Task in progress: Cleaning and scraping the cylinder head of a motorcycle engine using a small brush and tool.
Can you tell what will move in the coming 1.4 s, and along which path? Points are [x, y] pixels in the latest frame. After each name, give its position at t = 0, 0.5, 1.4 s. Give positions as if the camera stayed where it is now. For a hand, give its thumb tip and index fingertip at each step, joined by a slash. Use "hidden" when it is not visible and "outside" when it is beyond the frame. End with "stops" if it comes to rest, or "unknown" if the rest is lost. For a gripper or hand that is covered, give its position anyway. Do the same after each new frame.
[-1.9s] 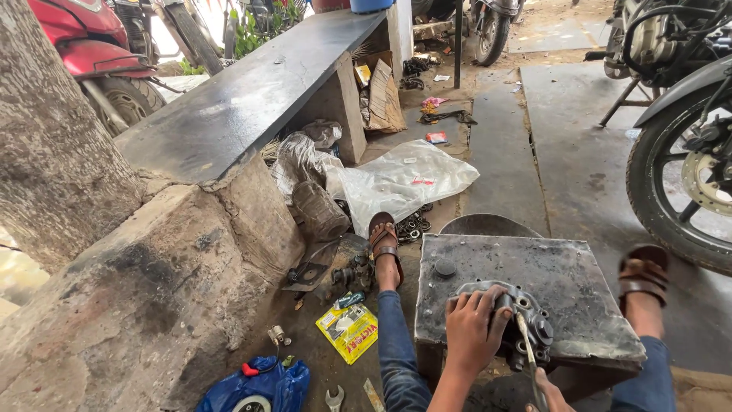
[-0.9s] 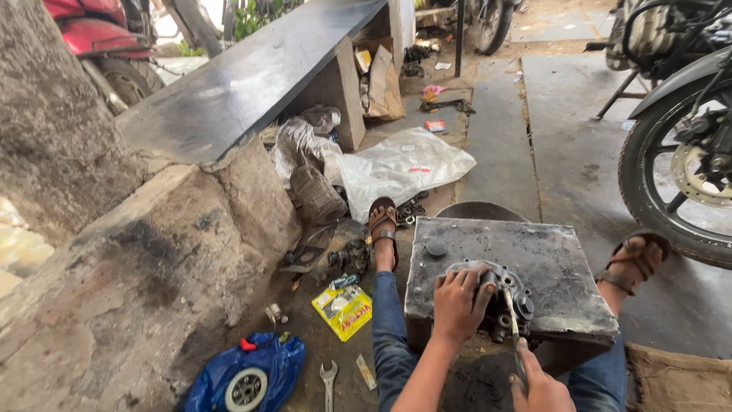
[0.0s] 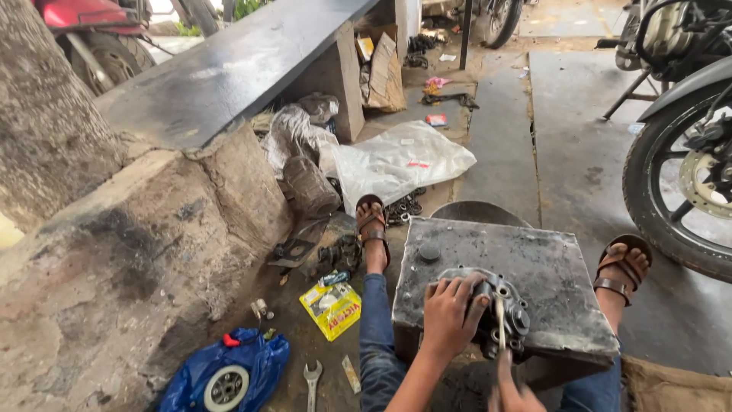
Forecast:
toothbrush with white neck and dark handle: [503, 347] [502, 357] [514, 332]
right hand: [496, 389]/[501, 356] [492, 401]/[502, 357] [512, 382]/[517, 333]

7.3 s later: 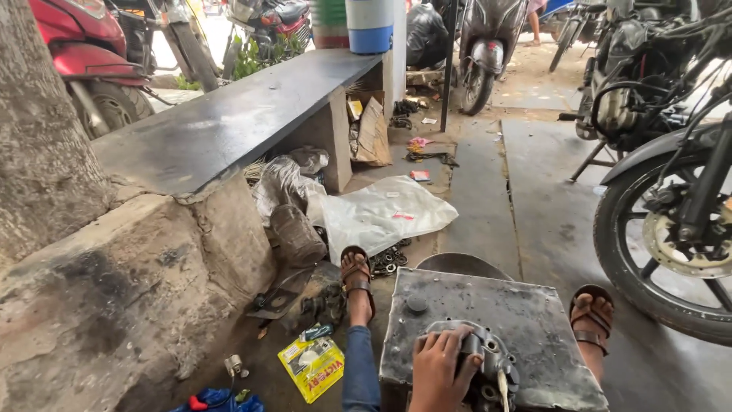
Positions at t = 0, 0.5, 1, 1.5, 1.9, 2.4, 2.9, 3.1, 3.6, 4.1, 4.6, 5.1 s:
dark metal cylinder head cover: [471, 360] [477, 359] [479, 362] [477, 361] [485, 355] [484, 357] [484, 356] [482, 357] [485, 354] [490, 345] stops
toothbrush with white neck and dark handle: hidden hidden hidden hidden outside [518, 404] [515, 402] [513, 404] [506, 402] [521, 408] outside outside
left hand: [481, 356]/[468, 329] [482, 356]/[468, 328] [486, 357]/[472, 328] [481, 358]/[471, 331] [490, 354]/[479, 327] [492, 356]/[479, 325] [491, 355]/[480, 326] [490, 355]/[479, 327] [490, 354]/[480, 325] [491, 345]/[484, 319] stops

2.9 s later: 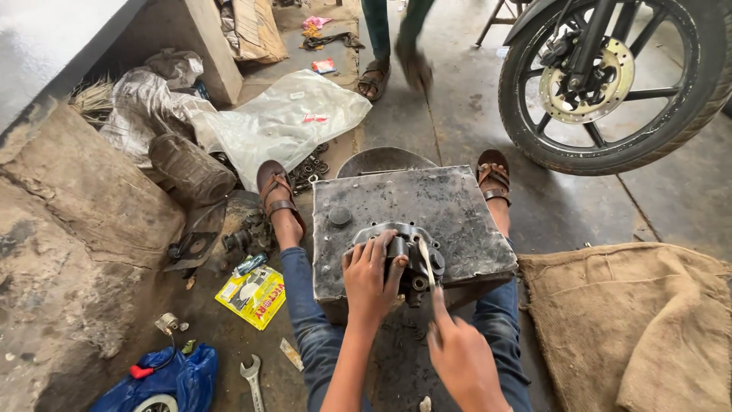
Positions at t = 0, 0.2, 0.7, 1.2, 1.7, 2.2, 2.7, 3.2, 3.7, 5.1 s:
toothbrush with white neck and dark handle: [433, 287] [432, 290] [426, 289] [438, 292] [443, 303] [447, 296] [458, 261] [457, 253] [457, 257] [446, 246]
right hand: [433, 334]/[439, 288] [431, 331]/[437, 289] [427, 334]/[433, 291] [437, 342]/[440, 293] [442, 346]/[445, 301] [451, 340]/[449, 293] [471, 295]/[462, 261] [476, 286]/[461, 252] [472, 289]/[463, 255] [463, 277]/[449, 250]

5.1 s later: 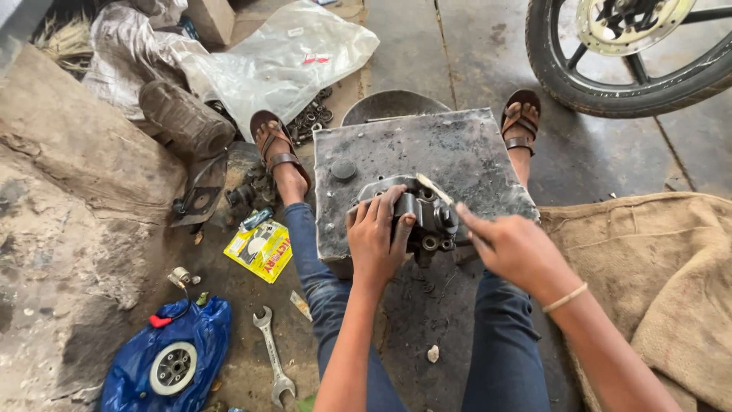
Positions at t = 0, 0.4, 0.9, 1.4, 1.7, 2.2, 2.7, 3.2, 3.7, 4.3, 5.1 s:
dark metal cylinder head cover: [409, 214] [414, 212] [411, 220] [412, 221] [409, 218] [411, 216] [413, 245] [406, 221] [406, 212] [402, 220] [399, 229]
toothbrush with white neck and dark handle: [455, 206] [518, 273] [511, 261] [446, 270] [442, 265] [442, 270] [454, 270] [446, 251] [513, 339] [478, 321] [443, 265]
left hand: [413, 212]/[399, 186] [418, 212]/[405, 183] [431, 193]/[398, 189] [432, 196]/[410, 184] [432, 191]/[426, 185] [429, 190]/[418, 195] [435, 217]/[425, 208] [433, 205]/[420, 204] [422, 164]/[414, 168] [401, 213]/[417, 169] [409, 220]/[391, 187]
right hand: [473, 240]/[459, 210] [532, 315]/[531, 277] [510, 307]/[514, 272] [444, 307]/[447, 267] [442, 308]/[443, 268] [440, 308]/[444, 271] [436, 273]/[436, 241] [451, 301]/[456, 264] [515, 387]/[516, 346] [483, 372]/[488, 325] [441, 304]/[446, 261]

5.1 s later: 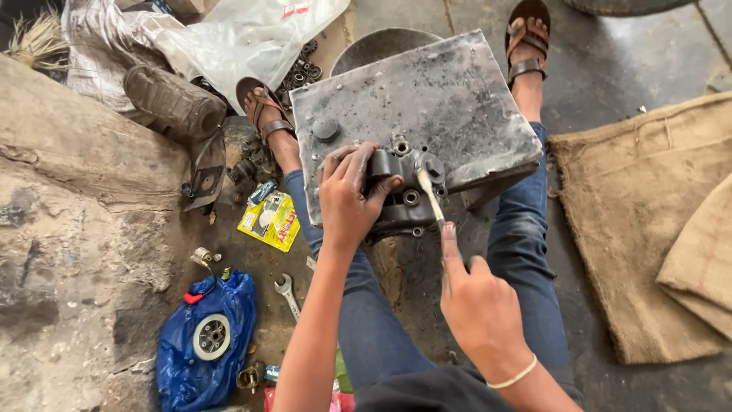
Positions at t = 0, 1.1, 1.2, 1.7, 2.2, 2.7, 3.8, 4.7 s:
dark metal cylinder head cover: [389, 191] [392, 189] [391, 192] [392, 191] [390, 186] [391, 189] [390, 191] [395, 170]
toothbrush with white neck and dark handle: [441, 222] [463, 174] [461, 180] [471, 204] [463, 244] [453, 236] [414, 286] [441, 308]
left hand: [398, 179]/[373, 146] [399, 183]/[375, 147] [398, 183]/[374, 147] [397, 183]/[372, 148] [395, 178]/[369, 144] [396, 180]/[370, 145] [396, 180]/[369, 144] [389, 130]/[374, 124]
right hand: [444, 263]/[444, 217] [482, 203]/[471, 174] [480, 213]/[470, 181] [478, 236]/[473, 202] [463, 284]/[465, 246] [452, 285]/[459, 242] [430, 323]/[421, 291] [457, 340]/[444, 309]

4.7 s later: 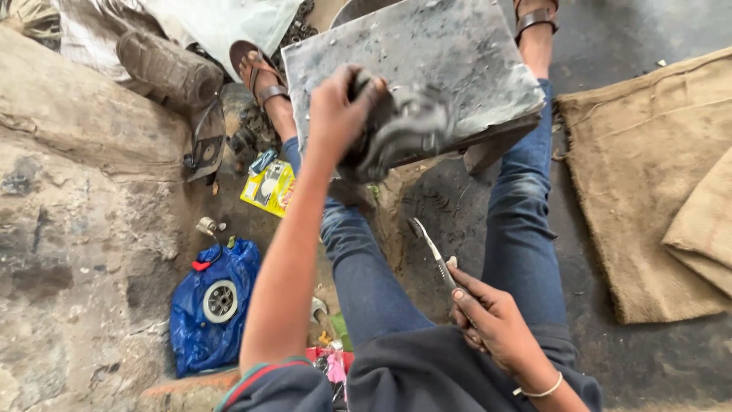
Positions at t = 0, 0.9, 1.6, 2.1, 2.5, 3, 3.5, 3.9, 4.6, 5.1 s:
dark metal cylinder head cover: [391, 128] [374, 124] [376, 121] [376, 125] [379, 121] [381, 127] [386, 125] stops
toothbrush with white neck and dark handle: [441, 265] [472, 263] [485, 179] [453, 183] [462, 166] [429, 216] [429, 230] [434, 222] [427, 219] [419, 219]
left hand: [382, 85]/[366, 80] [336, 121]/[341, 113] [340, 194]/[330, 178] [349, 185]/[332, 166] [351, 186]/[334, 167] [349, 190]/[338, 171] [357, 192]/[344, 172] [357, 193]/[344, 174] [355, 189]/[347, 175] [333, 193]/[339, 165]
right hand: [457, 296]/[446, 268] [479, 293]/[471, 267] [475, 212]/[475, 185] [457, 216]/[456, 187] [465, 200]/[467, 173] [445, 233]/[437, 202] [444, 254]/[431, 225] [441, 246]/[437, 217] [430, 241]/[428, 213] [428, 240]/[420, 210]

